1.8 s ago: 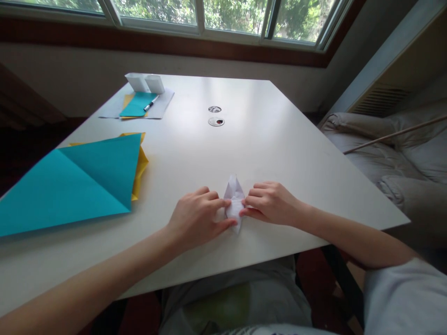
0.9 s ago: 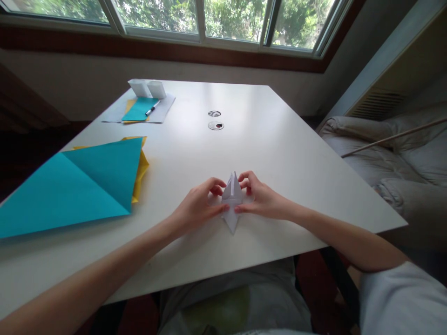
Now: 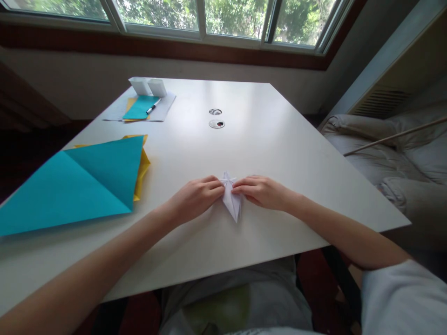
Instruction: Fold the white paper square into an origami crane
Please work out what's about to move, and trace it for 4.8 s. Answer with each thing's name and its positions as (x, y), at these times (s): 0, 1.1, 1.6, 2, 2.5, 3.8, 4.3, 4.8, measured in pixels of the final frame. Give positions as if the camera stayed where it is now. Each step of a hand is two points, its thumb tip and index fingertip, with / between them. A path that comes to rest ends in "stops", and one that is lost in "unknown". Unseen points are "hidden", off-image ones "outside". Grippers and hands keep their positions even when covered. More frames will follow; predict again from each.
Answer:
white origami paper crane: (231, 196) (230, 196) (232, 189) (233, 188) (233, 187) (232, 189) (231, 193) (231, 193)
left hand: (220, 195)/(223, 197) (223, 202)/(226, 200) (225, 196)/(225, 193) (223, 188)/(227, 186) (220, 187)/(225, 182) (225, 185)/(224, 184) (225, 189)/(223, 193) (225, 188)/(222, 190)
right hand: (244, 193)/(233, 195) (242, 215)/(232, 195) (237, 184)/(235, 186) (239, 187)/(236, 185) (240, 182)/(238, 183) (236, 178)/(237, 182) (233, 182)/(231, 180) (232, 186)/(232, 184)

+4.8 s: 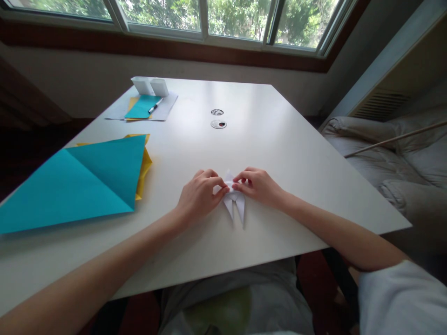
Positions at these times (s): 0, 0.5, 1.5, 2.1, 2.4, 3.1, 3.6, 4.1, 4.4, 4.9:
white origami paper crane: (233, 194) (233, 193) (235, 193) (234, 194) (234, 194) (234, 188) (235, 178) (234, 178) (238, 181) (234, 188)
left hand: (228, 188)/(224, 190) (227, 188)/(224, 182) (229, 191)/(225, 183) (219, 191)/(230, 188) (217, 197)/(231, 191) (225, 199)/(232, 188) (227, 184)/(227, 183) (221, 179)/(220, 179) (222, 175)/(219, 174) (225, 188)/(225, 190)
right hand: (235, 186)/(235, 184) (235, 188)/(237, 182) (238, 191)/(237, 177) (238, 191)/(236, 185) (239, 192)/(236, 189) (246, 195)/(235, 191) (245, 181)/(243, 180) (246, 178)/(248, 179) (250, 172)/(251, 173) (244, 183)/(243, 183)

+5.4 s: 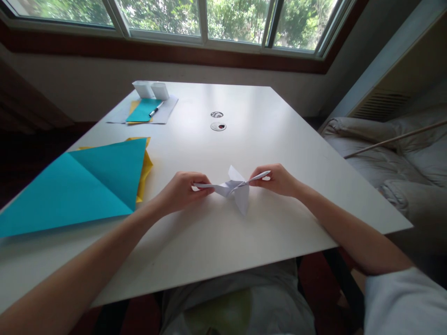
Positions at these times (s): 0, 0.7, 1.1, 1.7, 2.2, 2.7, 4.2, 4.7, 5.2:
left hand: (214, 190)/(210, 193) (231, 192)/(232, 193) (220, 187)/(222, 189) (225, 186)/(217, 188) (228, 187)/(224, 180) (229, 189)/(225, 182) (230, 191)/(227, 185) (223, 187)/(220, 181) (226, 191)/(227, 178)
right hand: (251, 184)/(251, 184) (241, 192)/(240, 192) (244, 188)/(244, 188) (244, 184)/(246, 183) (237, 207)/(233, 196) (241, 188)/(242, 190) (242, 189)/(242, 193) (248, 183)/(247, 188) (250, 173)/(248, 165)

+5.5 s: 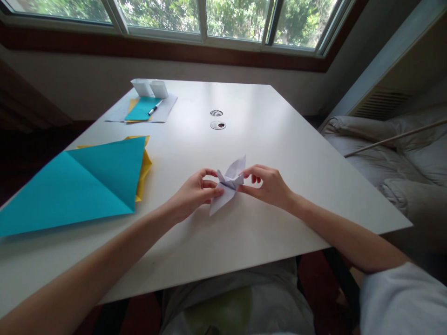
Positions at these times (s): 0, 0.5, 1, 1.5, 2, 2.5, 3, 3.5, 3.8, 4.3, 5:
left hand: (228, 189)/(222, 178) (228, 191)/(227, 190) (222, 190)/(223, 192) (231, 190)/(229, 191) (230, 184)/(228, 182) (222, 183)/(224, 184) (227, 180)/(226, 179) (223, 177)/(220, 176) (215, 173)/(213, 173) (209, 179)/(205, 178) (220, 182)/(214, 170)
right hand: (240, 189)/(244, 181) (241, 190)/(240, 190) (246, 188)/(243, 188) (244, 188)/(238, 188) (237, 188)/(239, 175) (241, 188)/(240, 179) (239, 186)/(243, 188) (242, 184)/(244, 186) (249, 179)/(249, 181) (254, 177)/(255, 182) (246, 182)/(247, 177)

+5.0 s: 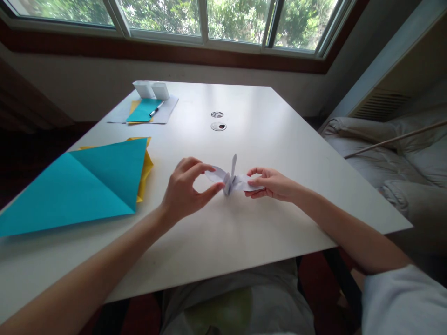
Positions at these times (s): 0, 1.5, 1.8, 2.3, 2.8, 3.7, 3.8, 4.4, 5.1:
white origami paper crane: (231, 182) (238, 191) (235, 192) (234, 183) (226, 192) (224, 202) (224, 201) (222, 195) (221, 188)
left hand: (221, 183)/(216, 171) (229, 183)/(228, 185) (227, 180)/(222, 184) (224, 177)/(227, 169) (232, 193)/(231, 187) (236, 202)/(233, 202) (237, 200)/(232, 200) (236, 195)/(235, 188) (234, 187)/(230, 184)
right hand: (247, 182)/(248, 178) (240, 191)/(242, 191) (240, 191)/(240, 188) (245, 179)/(246, 176) (240, 192)/(240, 186) (244, 195)/(242, 196) (244, 194)/(242, 196) (243, 190)/(236, 191) (242, 190)/(238, 189)

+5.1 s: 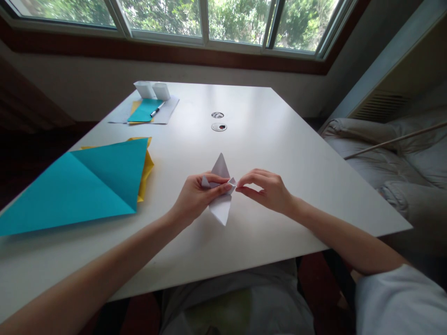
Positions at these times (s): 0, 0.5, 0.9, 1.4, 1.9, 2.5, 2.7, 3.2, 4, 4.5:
white origami paper crane: (221, 189) (222, 189) (222, 189) (224, 193) (231, 189) (234, 189) (235, 188) (235, 185) (227, 185) (227, 184)
left hand: (233, 187)/(230, 184) (234, 188)/(231, 185) (234, 187)/(232, 188) (237, 191)/(233, 192) (229, 189)/(228, 180) (222, 191)/(221, 192) (220, 190)/(217, 191) (222, 180)/(211, 173) (225, 189)/(217, 185) (215, 189)/(210, 185)
right hand: (241, 190)/(238, 190) (240, 193)/(245, 190) (238, 191)/(239, 186) (238, 191)/(238, 191) (249, 185)/(246, 186) (249, 189)/(246, 188) (252, 188)/(251, 188) (248, 188)/(245, 185) (247, 178)/(250, 178) (252, 177)/(256, 182)

